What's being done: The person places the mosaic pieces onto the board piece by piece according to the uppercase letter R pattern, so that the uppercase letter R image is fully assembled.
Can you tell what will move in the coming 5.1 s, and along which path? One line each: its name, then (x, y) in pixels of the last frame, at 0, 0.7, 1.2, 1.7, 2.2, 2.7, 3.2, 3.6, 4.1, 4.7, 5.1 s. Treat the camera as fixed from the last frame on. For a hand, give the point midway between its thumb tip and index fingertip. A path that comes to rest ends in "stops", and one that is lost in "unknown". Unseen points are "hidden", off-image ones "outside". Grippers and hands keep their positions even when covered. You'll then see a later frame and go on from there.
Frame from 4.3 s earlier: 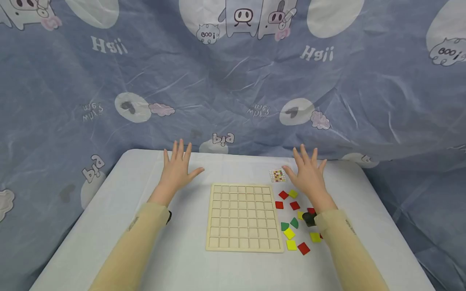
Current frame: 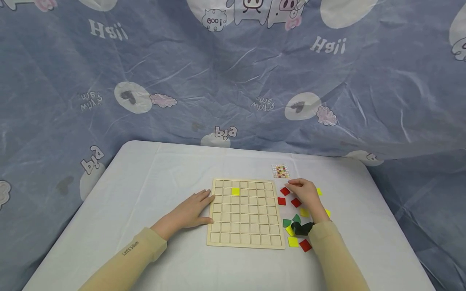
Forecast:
red square tile: (285, 192) (284, 191) (272, 184) (248, 188) (245, 192) stops
yellow square tile: (304, 213) (304, 213) (304, 213) (304, 213) (304, 213) (304, 213) (304, 213) (304, 213) (304, 210) (284, 195) (261, 188)
right hand: (292, 184) (290, 193) (277, 184) (253, 185) (249, 190) (257, 186) (296, 187) (308, 206) (308, 213) (289, 196) (267, 188)

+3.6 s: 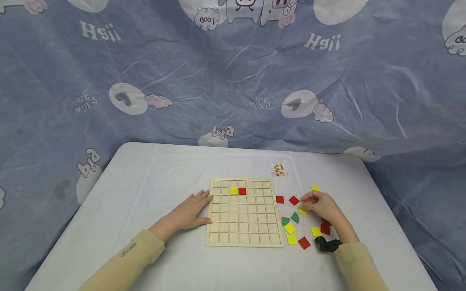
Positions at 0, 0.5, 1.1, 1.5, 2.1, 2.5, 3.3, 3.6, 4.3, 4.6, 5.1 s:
yellow square tile: (302, 211) (302, 208) (282, 193) (258, 187) (251, 192) stops
green quarter-circle tile: (295, 217) (295, 217) (295, 217) (295, 217) (295, 217) (295, 217) (295, 217) (295, 216) (282, 202) (267, 192) (260, 192)
right hand: (306, 203) (306, 211) (287, 194) (264, 187) (256, 190) (263, 184) (297, 213) (297, 216) (287, 201) (272, 190) (264, 190)

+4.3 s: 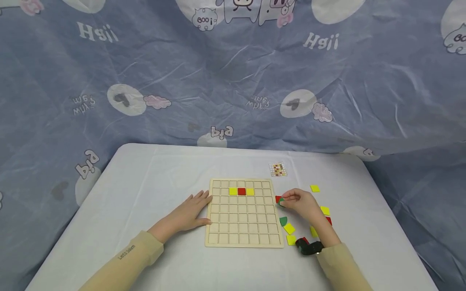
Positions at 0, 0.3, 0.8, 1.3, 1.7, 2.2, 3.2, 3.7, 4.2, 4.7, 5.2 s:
green quarter-circle tile: (282, 202) (266, 193) (259, 192) stops
red square tile: (294, 201) (294, 201) (294, 201) (294, 201) (294, 201) (293, 200) (275, 196) (259, 199) stops
right hand: (286, 201) (271, 190) (263, 190) (262, 191) (280, 183) (298, 201) (282, 195) (266, 196) (265, 198) (266, 198) (282, 209)

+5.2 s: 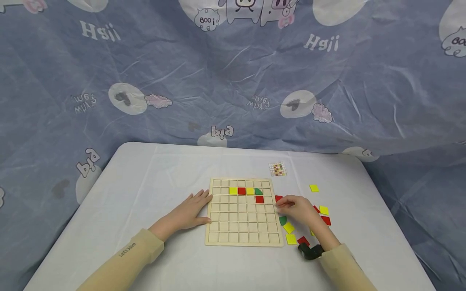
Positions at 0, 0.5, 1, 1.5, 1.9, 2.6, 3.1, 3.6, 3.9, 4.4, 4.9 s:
green quarter-circle tile: (283, 221) (283, 219) (285, 222) (270, 203) (260, 208) stops
right hand: (282, 208) (286, 220) (289, 224) (276, 204) (267, 207) (265, 207) (280, 204) (291, 228) (294, 230) (295, 232) (295, 234)

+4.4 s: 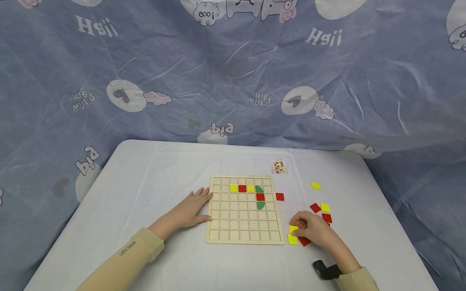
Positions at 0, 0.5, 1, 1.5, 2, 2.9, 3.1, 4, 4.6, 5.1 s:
yellow square tile: (293, 230) (294, 232) (272, 208) (253, 206) stops
red square tile: (280, 196) (280, 196) (280, 196) (280, 196) (280, 196) (280, 196) (280, 197) (282, 196) (253, 198) (243, 206)
right hand: (296, 230) (296, 232) (276, 207) (257, 203) (256, 205) (288, 193) (287, 195) (289, 197) (261, 197) (250, 205)

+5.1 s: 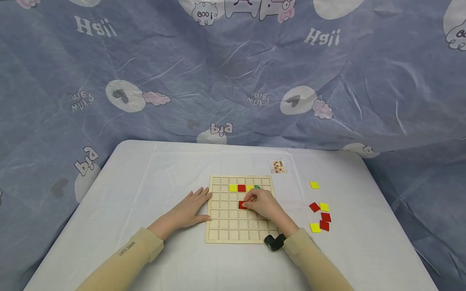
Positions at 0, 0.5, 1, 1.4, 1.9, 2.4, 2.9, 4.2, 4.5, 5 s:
yellow square tile: (315, 185) (315, 185) (315, 185) (315, 185) (313, 185) (297, 181) (249, 194) (233, 205) stops
right hand: (249, 204) (249, 204) (291, 179) (322, 181) (320, 188) (303, 183) (256, 194) (238, 203) (252, 195) (294, 219)

